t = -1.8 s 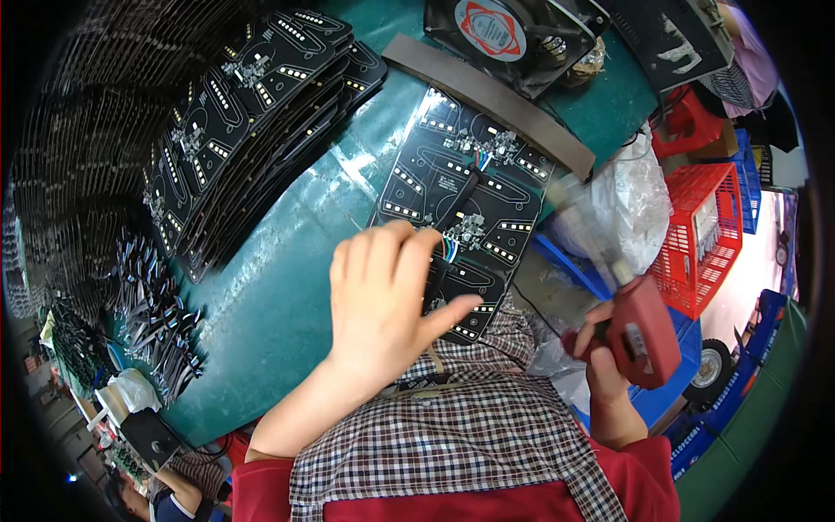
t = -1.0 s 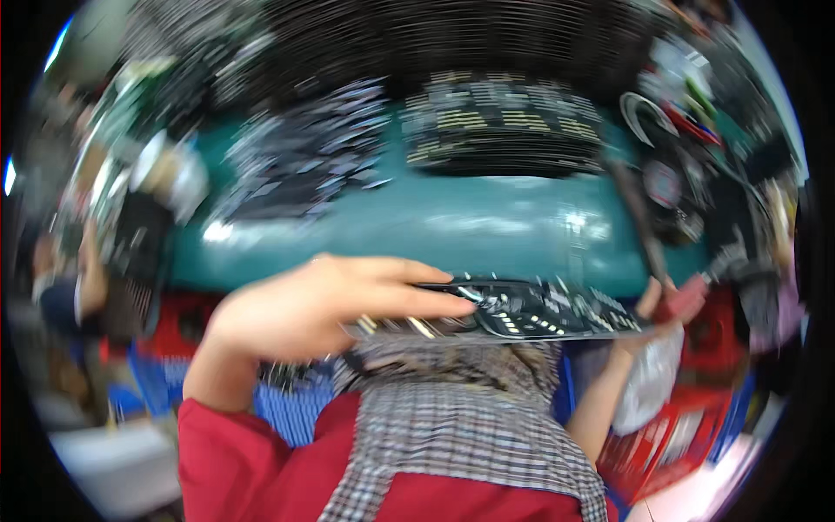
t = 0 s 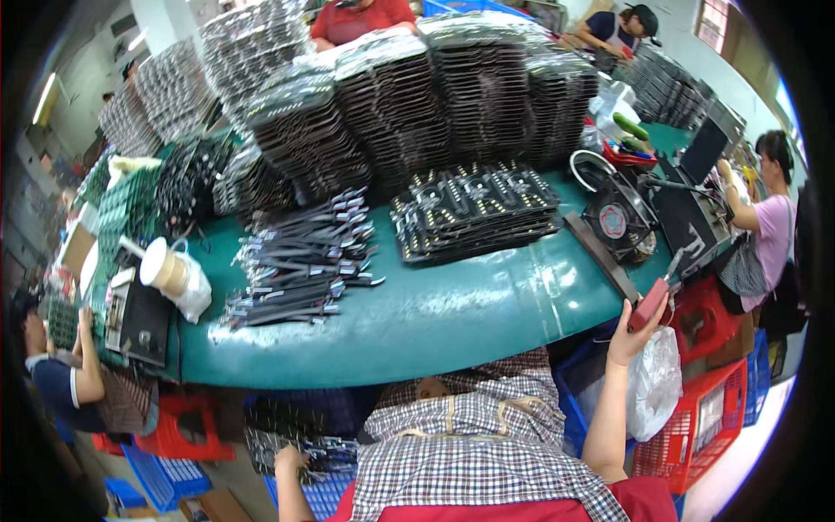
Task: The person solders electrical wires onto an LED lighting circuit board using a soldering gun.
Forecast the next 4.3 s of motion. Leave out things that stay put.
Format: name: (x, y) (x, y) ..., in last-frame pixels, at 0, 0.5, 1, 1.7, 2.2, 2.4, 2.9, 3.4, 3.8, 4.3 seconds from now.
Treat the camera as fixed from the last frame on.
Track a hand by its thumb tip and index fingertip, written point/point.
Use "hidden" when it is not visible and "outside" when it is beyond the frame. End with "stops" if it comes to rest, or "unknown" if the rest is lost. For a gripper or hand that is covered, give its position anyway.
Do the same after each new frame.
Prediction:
red soldering gun: (651, 300) (644, 307) (642, 311) (646, 311) (652, 311) (656, 323) (697, 350) (633, 391) (600, 414) (591, 408)
black LED circuit board: (476, 198) (487, 197) (483, 241) (534, 310) (553, 300) stops
black cable with colored wires: hidden hidden hidden hidden hidden hidden hidden (433, 340) (437, 356) (437, 358)
left hand: (318, 450)/(299, 440) (499, 227)/(485, 173) (488, 290)/(508, 249) (499, 374)/(524, 334) (558, 358)/(567, 314) (464, 309)/(467, 289) (292, 208)/(292, 207) (499, 332)/(507, 318) (501, 351)/(511, 331) (499, 355)/(508, 335)
right hand: (633, 303)/(668, 296) (621, 308)/(658, 300) (620, 311)/(657, 302) (619, 311)/(662, 302) (623, 312)/(661, 305) (634, 321)/(668, 315) (674, 354)/(694, 341) (611, 418)/(622, 382) (567, 444)/(596, 396) (563, 437)/(587, 389)

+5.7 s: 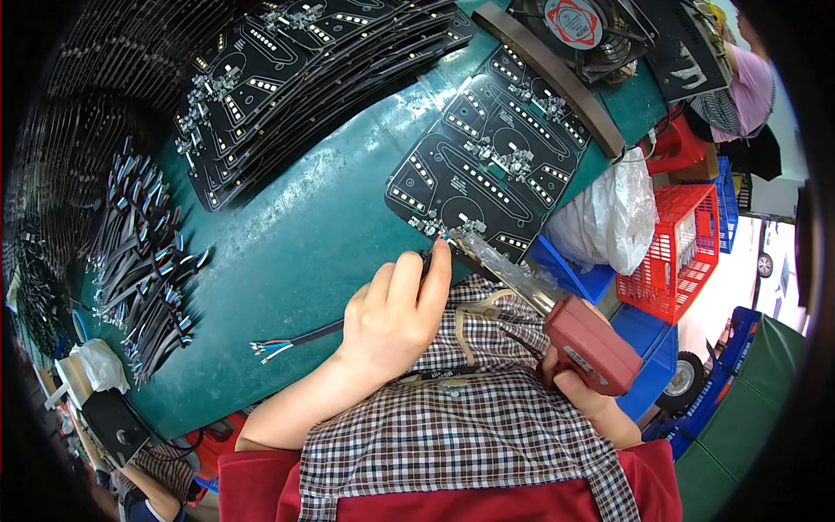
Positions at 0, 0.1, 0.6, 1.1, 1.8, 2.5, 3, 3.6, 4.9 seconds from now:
red soldering gun: (578, 331) (578, 332) (580, 338) (574, 336) (574, 344) (566, 345) (617, 310) (616, 300) (601, 284)
black cable with colored wires: (339, 326) (339, 326) (337, 324) (342, 328) (346, 323) (355, 325) (395, 326) stops
black cable with colored wires: hidden hidden hidden hidden hidden hidden hidden (186, 257) (399, 245)
left hand: (430, 275)/(437, 246) (426, 277)/(438, 245) (427, 280)/(443, 247) (428, 280)/(442, 248) (442, 280)/(450, 255) (438, 279)/(452, 249) (330, 268)/(322, 240) (195, 258)/(190, 254) (465, 221)/(492, 178)
right hand: (543, 382)/(566, 307) (541, 381)/(565, 307) (543, 385)/(569, 308) (533, 381)/(566, 309) (537, 389)/(565, 320) (531, 386)/(563, 322) (592, 354)/(580, 310) (593, 342)/(590, 285) (572, 325)/(582, 267)

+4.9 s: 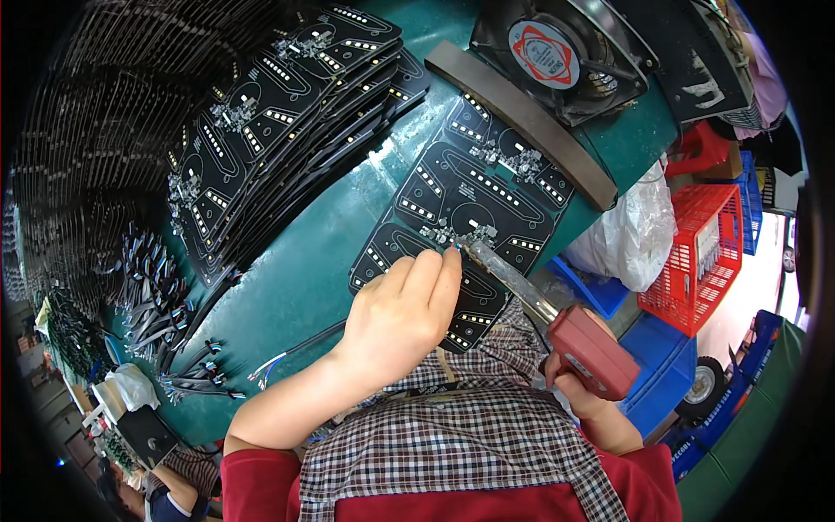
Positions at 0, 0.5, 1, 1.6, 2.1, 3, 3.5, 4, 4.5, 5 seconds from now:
black cable with colored wires: (359, 317) (339, 333) (340, 331) (343, 331) (342, 330) (345, 338) (351, 340) (357, 343) (352, 344) (364, 345)
left hand: (426, 289)/(452, 248) (432, 290)/(450, 250) (434, 290)/(452, 246) (435, 287)/(449, 247) (434, 285)/(447, 247) (436, 292)/(447, 249) (440, 291)/(460, 249) (438, 291)/(455, 250) (441, 297)/(461, 253) (448, 282)/(456, 254)

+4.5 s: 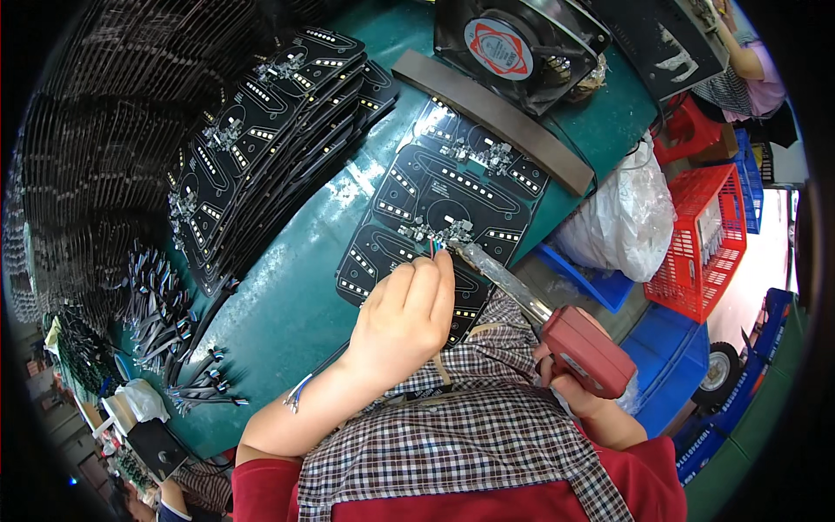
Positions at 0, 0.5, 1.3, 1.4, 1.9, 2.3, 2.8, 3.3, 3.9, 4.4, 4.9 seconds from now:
red soldering gun: (574, 338) (563, 335) (613, 321) (608, 325) (622, 296) (612, 277) (602, 271) (593, 276) (600, 270) (601, 272) (607, 275)
black cable with colored wires: (346, 347) (358, 348) (395, 314) (395, 314) (395, 314) hidden hidden hidden hidden hidden hidden
black cable with colored wires: hidden hidden (188, 346) (227, 326) (351, 261) (397, 239) (398, 235) (398, 236) (400, 236) (409, 240) (417, 242)
left hand: (427, 295)/(442, 251) (433, 281)/(437, 252) (237, 301)/(210, 294) (241, 311)/(214, 303) (397, 238)/(419, 187) (448, 229)/(465, 172) (448, 227)/(465, 173) (449, 227)/(463, 175) (447, 226)/(463, 175) (451, 224)/(465, 176) (455, 223)/(463, 177)
right hand: (540, 381)/(558, 314) (532, 374)/(554, 314) (587, 362)/(581, 318) (579, 369)/(573, 319) (597, 344)/(595, 281) (581, 328)/(591, 252) (573, 324)/(579, 252) (569, 318)/(585, 252) (569, 318)/(583, 247) (575, 322)/(582, 252) (578, 321)/(588, 251)

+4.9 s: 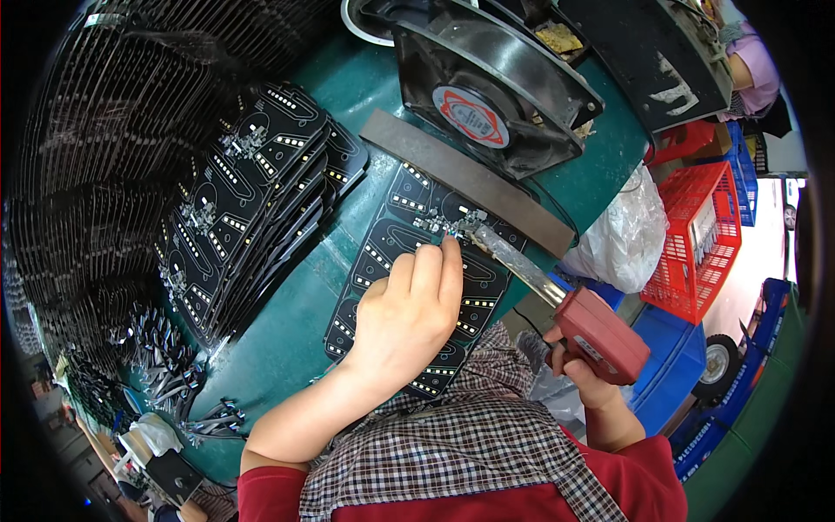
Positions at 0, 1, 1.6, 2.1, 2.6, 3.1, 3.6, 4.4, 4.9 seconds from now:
red soldering gun: (587, 321) (579, 326) (576, 327) (667, 339) (583, 232) (601, 215) (622, 197) (627, 206) (606, 225)
black LED circuit board: (428, 277) (428, 277) (428, 277) (428, 277) (417, 271) (387, 313) (281, 489) (314, 427) hidden
black cable with colored wires: (398, 307) (408, 308) (412, 306) (421, 288) (410, 297) (339, 367) hidden hidden hidden
left hand: (435, 285)/(441, 240) (437, 287)/(450, 240) (440, 280)/(449, 239) (395, 340)/(409, 288) (434, 370)/(428, 314) (341, 417)/(374, 393) outside (344, 435)/(333, 434) (258, 313)/(181, 262)
right hand: (556, 367)/(570, 295) (549, 372)/(567, 302) (552, 368)/(566, 306) (604, 396)/(688, 297) (535, 228)/(621, 227) (546, 213)/(640, 216) (572, 184)/(652, 187) (571, 195)/(652, 193) (558, 217)/(638, 219)

